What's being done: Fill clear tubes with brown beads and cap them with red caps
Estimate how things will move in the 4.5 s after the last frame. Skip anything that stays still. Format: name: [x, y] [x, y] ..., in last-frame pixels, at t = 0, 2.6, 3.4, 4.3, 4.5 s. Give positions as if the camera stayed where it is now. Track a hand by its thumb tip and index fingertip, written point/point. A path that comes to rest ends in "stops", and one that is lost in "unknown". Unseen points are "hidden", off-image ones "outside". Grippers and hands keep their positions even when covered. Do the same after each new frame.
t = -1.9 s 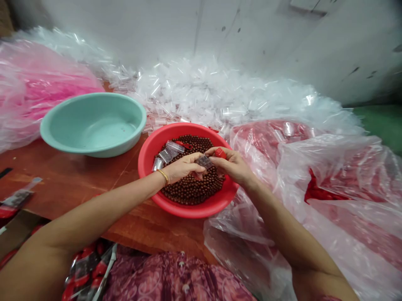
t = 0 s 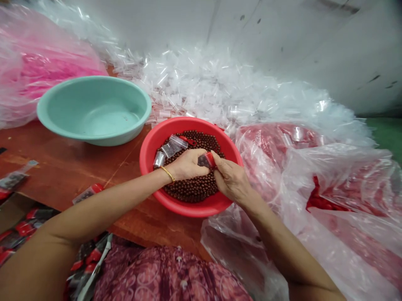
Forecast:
clear plastic tube: hidden hidden [197, 159] [208, 150] [210, 152]
red cap: hidden hidden [221, 137] [232, 127] [228, 131]
left hand: [206, 170]/[203, 166] [168, 165]/[168, 167] [195, 165]/[191, 163] [212, 158]/[211, 151] [214, 161]/[213, 155]
right hand: [216, 169]/[204, 151] [198, 148]/[197, 147] [217, 142]/[216, 141] [230, 137]/[226, 135] [229, 139]/[224, 138]

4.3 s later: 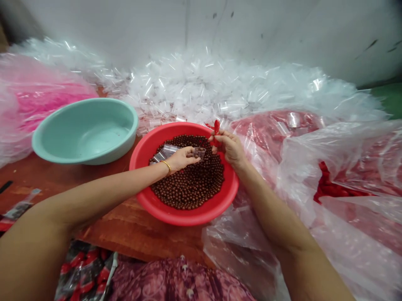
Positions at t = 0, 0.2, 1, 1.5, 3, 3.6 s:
clear plastic tube: [199, 153] [198, 156] [196, 156] [193, 155] [192, 156] [191, 163]
red cap: [217, 127] [213, 132] [233, 139] [200, 149] [196, 150] [196, 161]
left hand: [202, 161]/[202, 154] [203, 165]/[202, 158] [199, 167]/[199, 162] [193, 163]/[197, 156] [197, 166]/[198, 158] [194, 174]/[196, 169]
right hand: [216, 137]/[213, 135] [215, 140]/[211, 140] [214, 137]/[222, 139] [202, 153]/[203, 156] [200, 155]/[191, 147] [200, 169]/[191, 157]

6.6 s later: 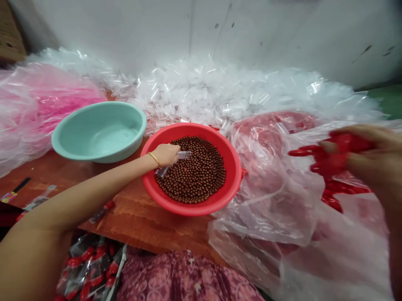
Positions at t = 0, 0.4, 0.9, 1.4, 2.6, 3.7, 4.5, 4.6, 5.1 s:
bunch of red caps: [333, 154] [205, 153] [195, 160] stops
clear plastic tube: [183, 155] [184, 157] [178, 157] [173, 166] [199, 161] [183, 142] [188, 150] [188, 150] [192, 158]
clear plastic tube: hidden hidden [191, 145] [179, 159] [179, 159] hidden hidden hidden hidden
red cap: hidden hidden hidden hidden hidden [200, 161] [199, 139] [194, 144] [198, 154]
left hand: [178, 155]/[177, 155] [179, 161]/[180, 162] [179, 162]/[178, 163] [169, 176]/[165, 181] [203, 172]/[203, 161] [188, 144]/[189, 142] [195, 157]/[193, 152] [194, 158]/[190, 154] [195, 167]/[191, 165]
right hand: [309, 143]/[311, 132] [204, 156]/[204, 150] [195, 140]/[195, 145] [185, 187]/[179, 180] [205, 159]/[204, 160] [201, 163]/[199, 163] [201, 146]/[195, 141] [201, 152]/[193, 138] [201, 161]/[193, 151]

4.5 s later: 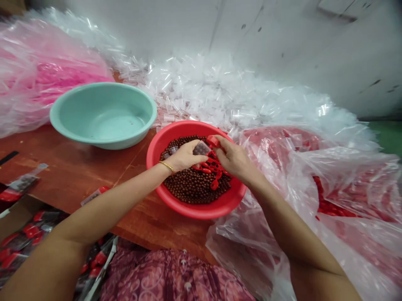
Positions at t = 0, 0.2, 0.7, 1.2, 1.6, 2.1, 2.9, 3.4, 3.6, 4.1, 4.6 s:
clear plastic tube: [201, 150] [200, 150] [204, 159] [205, 172] [161, 168] hidden hidden hidden hidden hidden hidden
red cap: [213, 140] [207, 145] [211, 156] [211, 172] [170, 165] hidden hidden hidden hidden hidden hidden
clear plastic tube: [186, 161] [186, 161] [186, 161] [186, 161] [186, 161] [186, 161] [184, 182] [208, 170] [217, 166] [212, 161] [209, 161]
red cap: hidden hidden hidden hidden hidden hidden [210, 161] [222, 152] [234, 144] [235, 153] [225, 157]
left hand: [207, 158]/[206, 153] [205, 159]/[202, 154] [206, 168]/[202, 166] [203, 182]/[202, 179] [171, 177]/[168, 175] [113, 191]/[114, 185] [183, 183]/[179, 184] [216, 178]/[215, 179] [217, 174]/[218, 168] [213, 170]/[220, 161] [212, 167]/[217, 163]
right hand: [215, 148]/[208, 141] [213, 154]/[206, 138] [213, 164]/[205, 151] [208, 139]/[196, 132] [211, 165]/[202, 165] [212, 174]/[213, 172] [212, 166]/[212, 164] [221, 158]/[220, 154] [228, 151]/[227, 147] [227, 160]/[224, 152] [219, 164]/[219, 158]

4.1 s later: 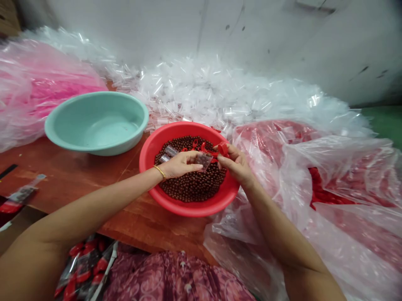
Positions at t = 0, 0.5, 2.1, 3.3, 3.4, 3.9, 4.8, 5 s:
clear plastic tube: [203, 160] [199, 160] [197, 171] hidden hidden hidden hidden hidden
red cap: [223, 150] [213, 155] [203, 170] hidden hidden hidden hidden hidden
clear plastic tube: hidden hidden [162, 171] [162, 171] [162, 171] [171, 171] [206, 165] [203, 160]
red cap: hidden hidden hidden hidden hidden [206, 154] [222, 141] [220, 144]
left hand: [204, 168]/[210, 159] [203, 166]/[207, 161] [198, 177]/[197, 173] [58, 230]/[71, 223] [84, 196]/[93, 188] [167, 175]/[167, 174] [207, 173]/[209, 168] [206, 168]/[207, 161]
right hand: [216, 158]/[214, 149] [208, 162]/[208, 156] [215, 143]/[197, 146] [193, 174]/[192, 165] [189, 173]/[185, 167] [207, 160]/[201, 158] [218, 150]/[213, 145] [217, 152]/[212, 147]

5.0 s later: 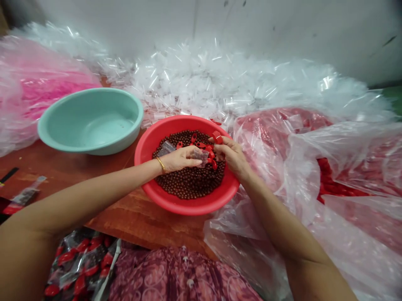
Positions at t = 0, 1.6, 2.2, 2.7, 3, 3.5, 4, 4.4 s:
clear plastic tube: [200, 156] [202, 164] [164, 198] hidden hidden hidden hidden hidden
red cap: [218, 138] [208, 163] [175, 195] hidden hidden hidden hidden hidden
clear plastic tube: [163, 154] [163, 154] [163, 154] [163, 154] [166, 157] [172, 148] [190, 153] [203, 157]
red cap: hidden hidden hidden hidden [202, 148] [203, 146] [208, 141] [220, 135]
left hand: [204, 164]/[205, 157] [203, 174]/[199, 170] [162, 201]/[160, 200] unknown
right hand: [215, 146]/[209, 142] [216, 145]/[201, 152] [191, 142]/[180, 150] [199, 158]/[199, 158] [203, 154]/[204, 151] [203, 151]/[205, 151] [207, 147]/[208, 147] [217, 139]/[217, 140]

